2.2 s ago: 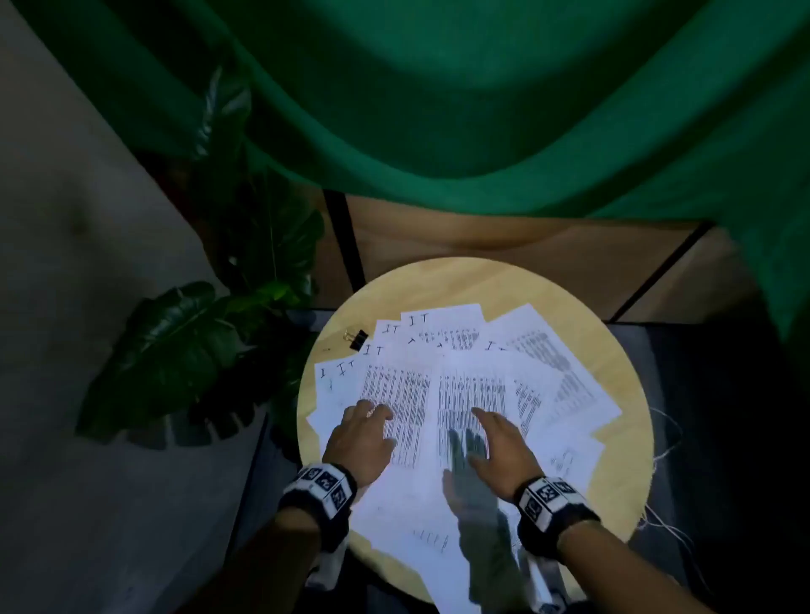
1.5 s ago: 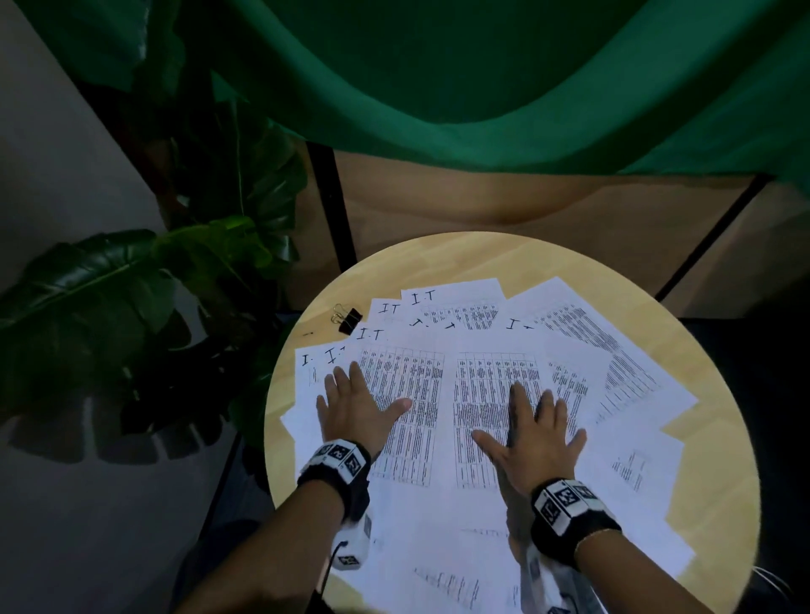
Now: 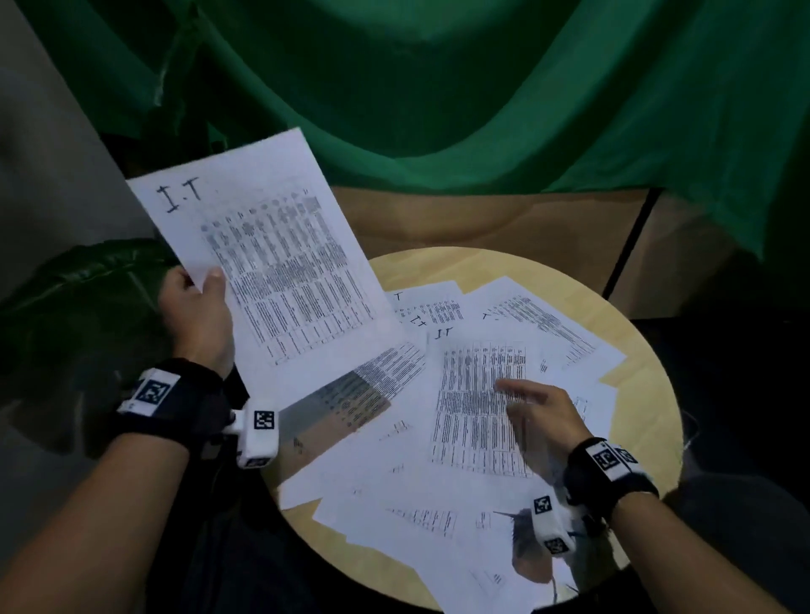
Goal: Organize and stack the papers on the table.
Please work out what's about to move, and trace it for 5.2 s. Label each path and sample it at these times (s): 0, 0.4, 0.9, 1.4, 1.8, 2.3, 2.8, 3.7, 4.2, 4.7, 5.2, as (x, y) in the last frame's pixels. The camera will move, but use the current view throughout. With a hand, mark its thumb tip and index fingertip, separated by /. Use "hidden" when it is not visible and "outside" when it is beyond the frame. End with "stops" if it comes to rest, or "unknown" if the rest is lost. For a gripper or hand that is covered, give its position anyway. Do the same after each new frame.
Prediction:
printed sheet marked IT: (272, 268) (439, 392) (463, 425) (462, 425) (462, 421) hidden hidden hidden hidden hidden hidden
printed sheet marked IT: (373, 384) (373, 384) (363, 374) (355, 370) (366, 332) (504, 379) (620, 394) (578, 375) (592, 370) stops
printed sheet marked IT: (511, 348) (511, 348) (511, 348) (511, 348) (511, 348) (511, 348) (511, 348) (435, 371) (430, 344) (395, 384) (369, 390)
left hand: (216, 272)/(211, 264) (392, 352)/(381, 333) (349, 392)/(298, 366) (347, 401)/(311, 360) (357, 326)/(348, 306) (481, 384)/(451, 355) (532, 404)/(513, 358) (430, 384)/(379, 370) (391, 345)/(380, 332) (340, 394)/(331, 388) (307, 400)/(302, 397)
right hand: (511, 410)/(502, 383) (485, 370)/(480, 376) (489, 409)/(529, 387) (487, 410)/(523, 385) (490, 412)/(503, 379) (541, 369)/(548, 363) (677, 404)/(665, 374) (626, 368)/(636, 341) (441, 342)/(445, 336) (425, 375)/(433, 352) (378, 381)/(413, 327)

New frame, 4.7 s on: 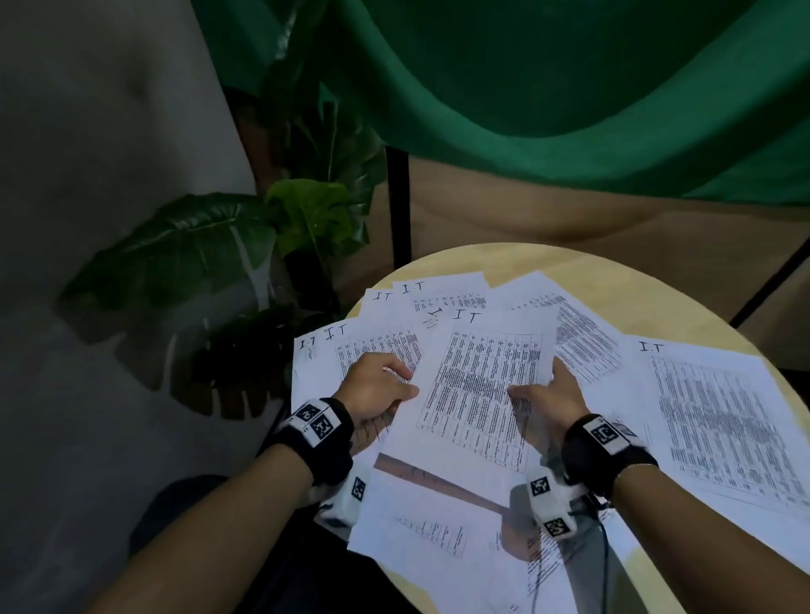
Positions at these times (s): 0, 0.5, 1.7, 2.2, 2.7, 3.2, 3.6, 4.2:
printed sheet marked IT: (478, 392) (443, 391) (427, 351) (427, 351) (427, 351) (423, 361) (450, 380) (456, 388)
left hand: (416, 391)/(408, 382) (380, 388)/(376, 385) (272, 416)/(274, 419) (286, 417)/(289, 412) (291, 446)/(293, 431) (225, 429)/(236, 404) (392, 438)/(378, 382) (409, 480)/(396, 399)
right hand: (515, 390)/(526, 365) (459, 385)/(505, 332) (427, 373)/(433, 345) unknown

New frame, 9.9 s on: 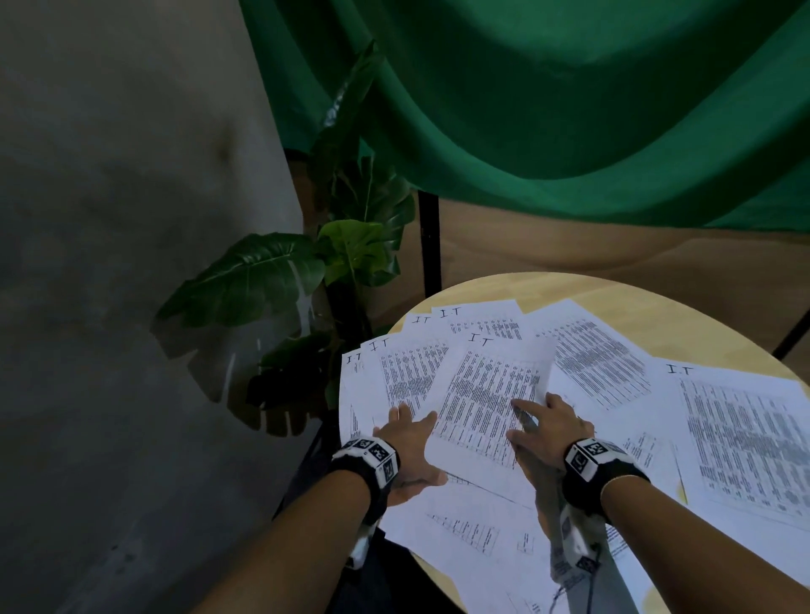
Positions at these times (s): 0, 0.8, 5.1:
left hand: (444, 481)/(432, 411) (442, 482)/(431, 411) (282, 489)/(288, 481)

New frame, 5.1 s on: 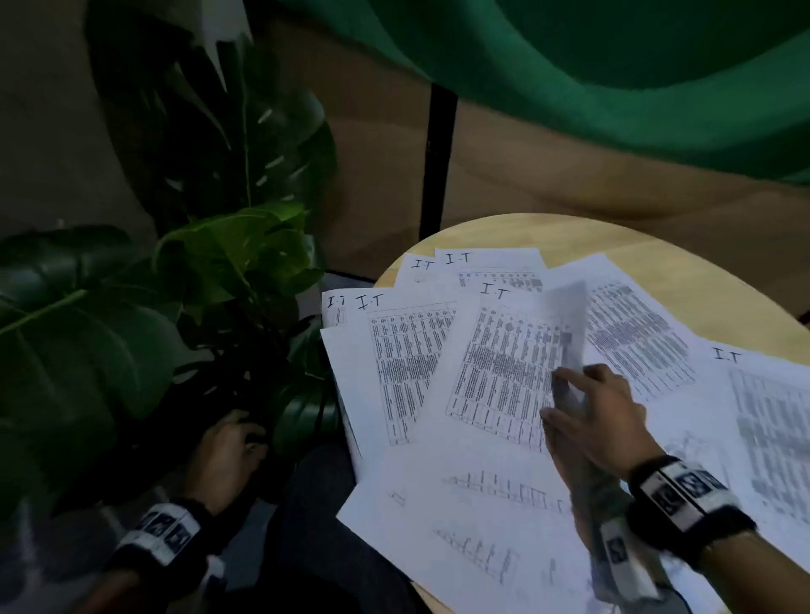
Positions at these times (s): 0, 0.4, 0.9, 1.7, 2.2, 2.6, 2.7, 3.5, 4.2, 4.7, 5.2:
black binder clip: hidden hidden (443, 258) (497, 264) stops
printed sheet marked IT: (509, 375) (570, 417) (595, 421) (615, 428) (639, 471) (630, 468) (638, 473) hidden hidden hidden hidden
printed sheet marked IT: (405, 371) (405, 371) (405, 371) (410, 369) (436, 368) (538, 305) (543, 337) (591, 447) (595, 439) hidden hidden
printed sheet marked IT: hidden hidden hidden hidden hidden (500, 455) (501, 451) (502, 419) (585, 324) (652, 455) (790, 440)
printed sheet marked IT: hidden hidden hidden hidden hidden hidden hidden hidden (466, 486) (486, 477) (505, 468)
left hand: (241, 463)/(248, 453) (296, 412)/(303, 401) (443, 265)/(440, 267) (424, 360)/(360, 308) (418, 344)/(384, 298) (550, 271)/(489, 160) (561, 296)/(501, 212) (494, 389)/(443, 350) (499, 204)/(491, 223) (595, 344)/(565, 345) (482, 420)/(421, 356)
right hand: (543, 413)/(551, 383) (630, 452)/(611, 412) (653, 450)/(639, 408) (664, 471)/(659, 423) (708, 528)/(691, 470) (701, 515)/(679, 468) (693, 477)/(680, 458) (687, 488)/(711, 432) (705, 506)/(679, 453) (706, 477)/(703, 472) outside

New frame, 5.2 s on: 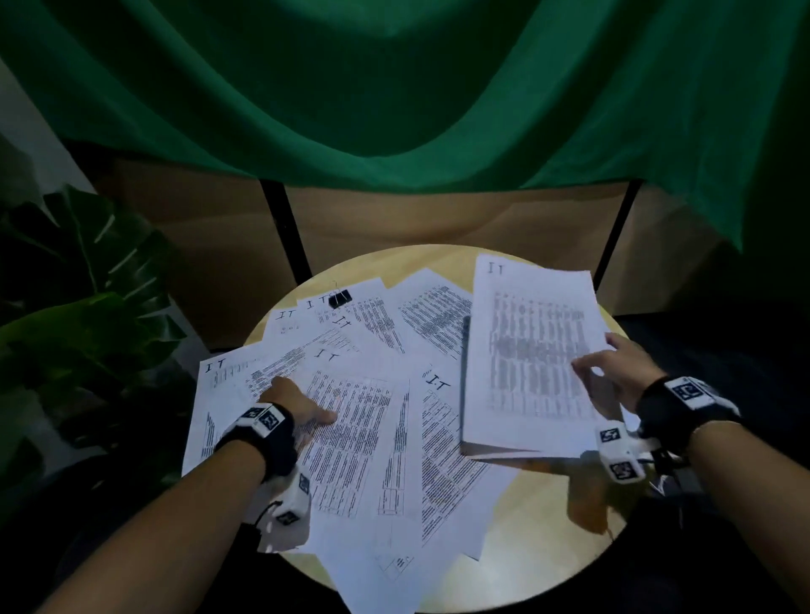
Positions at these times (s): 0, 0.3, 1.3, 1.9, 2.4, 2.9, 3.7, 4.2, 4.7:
printed sheet marked IT: (534, 356) (559, 375) stops
printed sheet marked IT: (347, 443) (349, 417) (437, 421) (441, 420) (440, 422) (435, 418) (389, 405) (391, 423) (407, 517)
printed sheet marked IT: (294, 363) (297, 365) (306, 372) (316, 376) (318, 377) (334, 384) hidden hidden hidden
printed sheet marked IT: hidden hidden hidden hidden hidden hidden (237, 399) (253, 395) (368, 353)
left hand: (334, 416)/(282, 384) (319, 374)/(308, 374) (343, 420)/(283, 402) (309, 392)/(259, 360) (315, 395)/(269, 348) (307, 374)/(297, 359) (305, 382)/(293, 379) (210, 374)/(206, 383) (324, 336)/(325, 330)
right hand: (573, 366)/(579, 348) (601, 376)/(610, 356) (474, 431)/(478, 412) (470, 427)/(477, 404) (465, 415)/(481, 398) (466, 406)/(478, 388) (432, 400)/(461, 385) (443, 423)/(442, 384) (454, 357)/(426, 392)

